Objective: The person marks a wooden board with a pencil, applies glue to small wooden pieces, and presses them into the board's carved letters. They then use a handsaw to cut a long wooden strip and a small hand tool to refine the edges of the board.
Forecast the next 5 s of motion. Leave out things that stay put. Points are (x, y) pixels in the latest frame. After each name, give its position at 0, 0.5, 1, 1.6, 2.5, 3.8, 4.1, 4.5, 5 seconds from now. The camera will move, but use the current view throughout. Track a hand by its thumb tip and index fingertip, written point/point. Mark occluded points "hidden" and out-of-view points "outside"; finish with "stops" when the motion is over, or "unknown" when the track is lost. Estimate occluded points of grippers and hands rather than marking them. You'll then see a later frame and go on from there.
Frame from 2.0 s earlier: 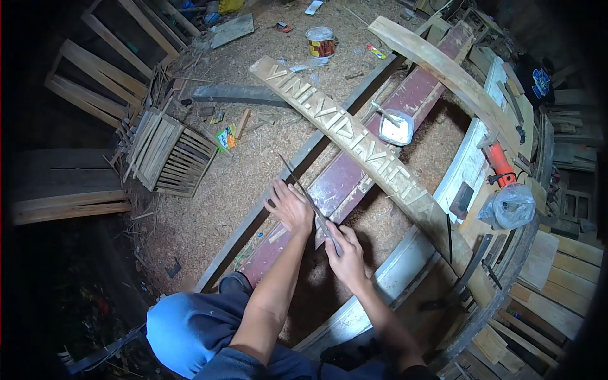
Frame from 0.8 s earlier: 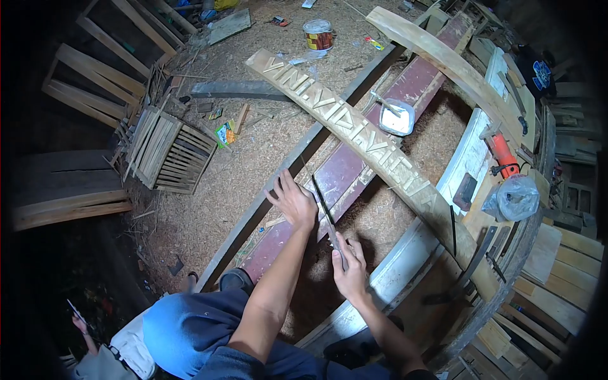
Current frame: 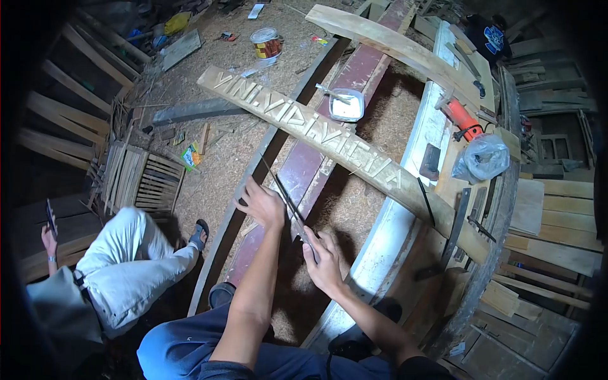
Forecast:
narrow handsaw with wooden handle: (291, 207) (304, 211) (294, 214) (286, 205) (295, 214) (289, 205) (288, 203) (296, 209) (285, 200)
right hand: (306, 245)/(306, 226) (315, 253)/(321, 235) (305, 252)/(311, 235) (301, 244)/(305, 227) (317, 248)/(319, 232) (313, 235)/(314, 218) (311, 234)/(313, 218) (315, 241)/(317, 223) (306, 231)/(307, 215)

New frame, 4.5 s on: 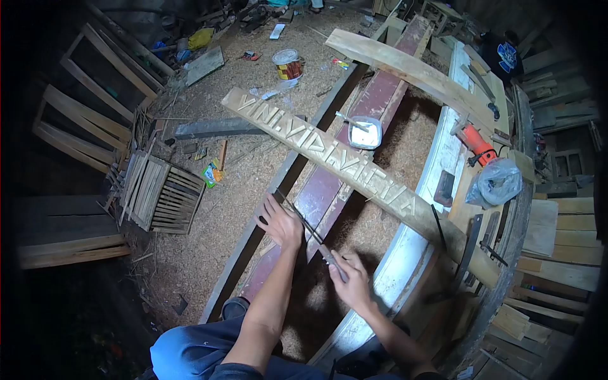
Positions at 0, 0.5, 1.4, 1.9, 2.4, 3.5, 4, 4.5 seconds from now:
narrow handsaw with wooden handle: (313, 233) (303, 223) (310, 230) (307, 231) (308, 232) (306, 226) (311, 233) (303, 217)
right hand: (330, 263)/(332, 247) (321, 253)/(323, 238) (329, 260)/(330, 245) (324, 263)/(326, 247) (324, 262)/(327, 246) (325, 257)/(327, 241) (328, 264)/(330, 247) (319, 249)/(321, 232)

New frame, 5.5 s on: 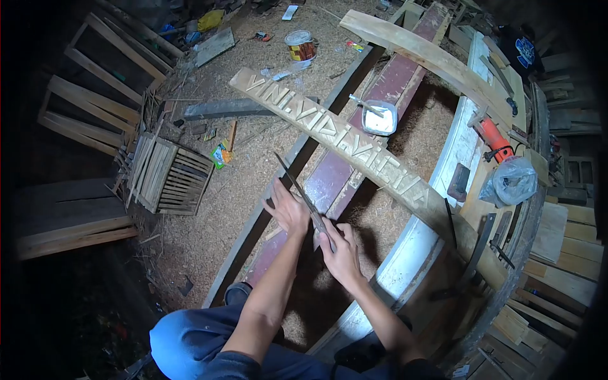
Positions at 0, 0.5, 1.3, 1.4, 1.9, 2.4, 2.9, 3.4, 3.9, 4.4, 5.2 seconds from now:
narrow handsaw with wooden handle: (307, 199) (317, 216) (319, 214) (319, 216) (319, 214) (308, 198) (319, 214) (324, 216) (316, 206) (320, 207) (305, 192)
right hand: (328, 241)/(330, 223) (331, 256)/(334, 238) (337, 250)/(339, 231) (337, 251)/(339, 232) (336, 248)/(337, 228) (327, 234)/(327, 216) (335, 246)/(336, 228) (341, 249)/(344, 231) (335, 238)/(337, 223) (341, 234)/(342, 219) (329, 217)/(329, 203)

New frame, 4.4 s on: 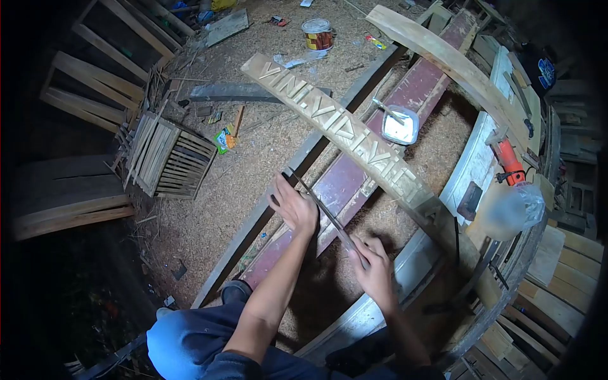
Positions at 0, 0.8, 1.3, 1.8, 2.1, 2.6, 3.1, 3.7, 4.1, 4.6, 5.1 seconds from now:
narrow handsaw with wooden handle: (331, 217) (316, 199) (325, 206) (329, 211) (327, 206) (327, 209) (341, 223) (342, 228) (335, 220) (338, 222) (325, 228)
left hand: (299, 192)/(277, 171) (300, 188)/(277, 170) (304, 186)/(282, 166) (305, 190)/(280, 167) (303, 189)/(280, 168) (306, 187)/(282, 168) (303, 188)/(281, 167) (302, 185)/(278, 164) (303, 187)/(280, 169) (297, 180)/(284, 168) (301, 212)/(299, 201)
right hand: (350, 248)/(352, 231) (339, 228)/(340, 213) (341, 241)/(343, 226) (348, 249)/(350, 231) (346, 240)/(348, 223) (343, 244)/(347, 228) (357, 254)/(358, 238) (355, 257)/(359, 240) (354, 258)/(355, 243) (354, 258)/(360, 241) (346, 265)/(351, 249)

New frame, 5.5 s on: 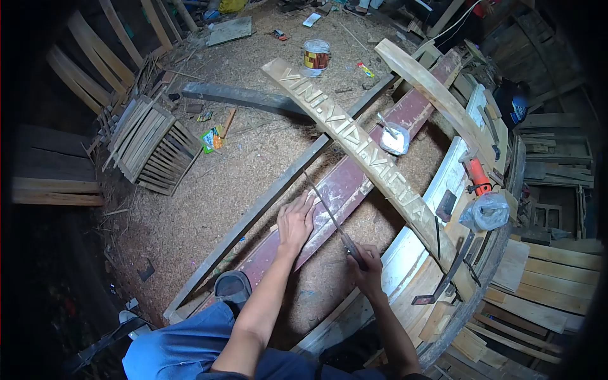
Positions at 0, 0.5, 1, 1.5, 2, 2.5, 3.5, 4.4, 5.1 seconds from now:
narrow handsaw with wooden handle: (334, 220) (329, 201) (327, 202) (327, 209) (325, 198) (327, 201) (333, 211) (333, 209) (352, 196)
left hand: (311, 207)/(312, 196) (318, 208)/(316, 200) (302, 177)/(292, 167) (300, 175)/(288, 166) (298, 176)/(284, 165) (298, 178)/(286, 166) (299, 174)/(291, 168) (301, 175)/(296, 171) (302, 173)/(297, 171)
right hand: (350, 256)/(354, 243) (339, 239)/(346, 225) (335, 238)/(340, 225) (333, 239)/(340, 224) (331, 233)/(340, 217) (333, 239)/(340, 224) (341, 247)/(348, 233) (345, 246)/(349, 232) (357, 234)/(365, 221)

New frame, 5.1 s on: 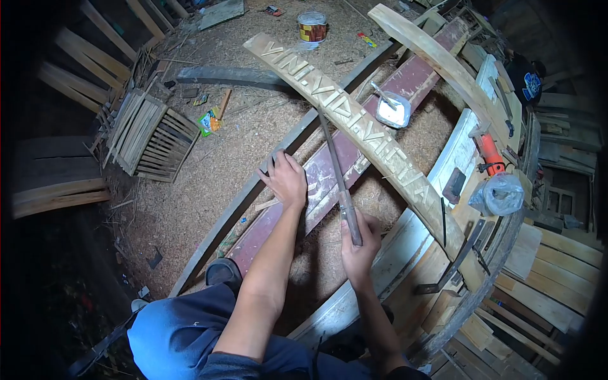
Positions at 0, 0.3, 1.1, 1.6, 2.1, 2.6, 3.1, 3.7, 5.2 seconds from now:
narrow handsaw with wooden handle: (339, 178) (317, 188) (315, 191) (317, 192) (316, 196) (315, 199) (317, 199) (315, 195) (319, 200)
thin pale wooden strip: (269, 203) (266, 205) (281, 195) (278, 198) (280, 197) (269, 199) stops
left hand: (287, 153)/(282, 150) (286, 157)/(286, 149) (303, 190)/(301, 183) (310, 193)/(308, 187) (306, 189)/(299, 176) (296, 158)/(285, 145) stops
right hand: (345, 220)/(354, 206) (328, 229)/(336, 216) (324, 234)/(334, 220) (324, 235)/(335, 221) (321, 239)/(331, 224) (316, 240)/(328, 223) (320, 239)/(331, 222) (321, 239)/(331, 223) (323, 243)/(333, 227)

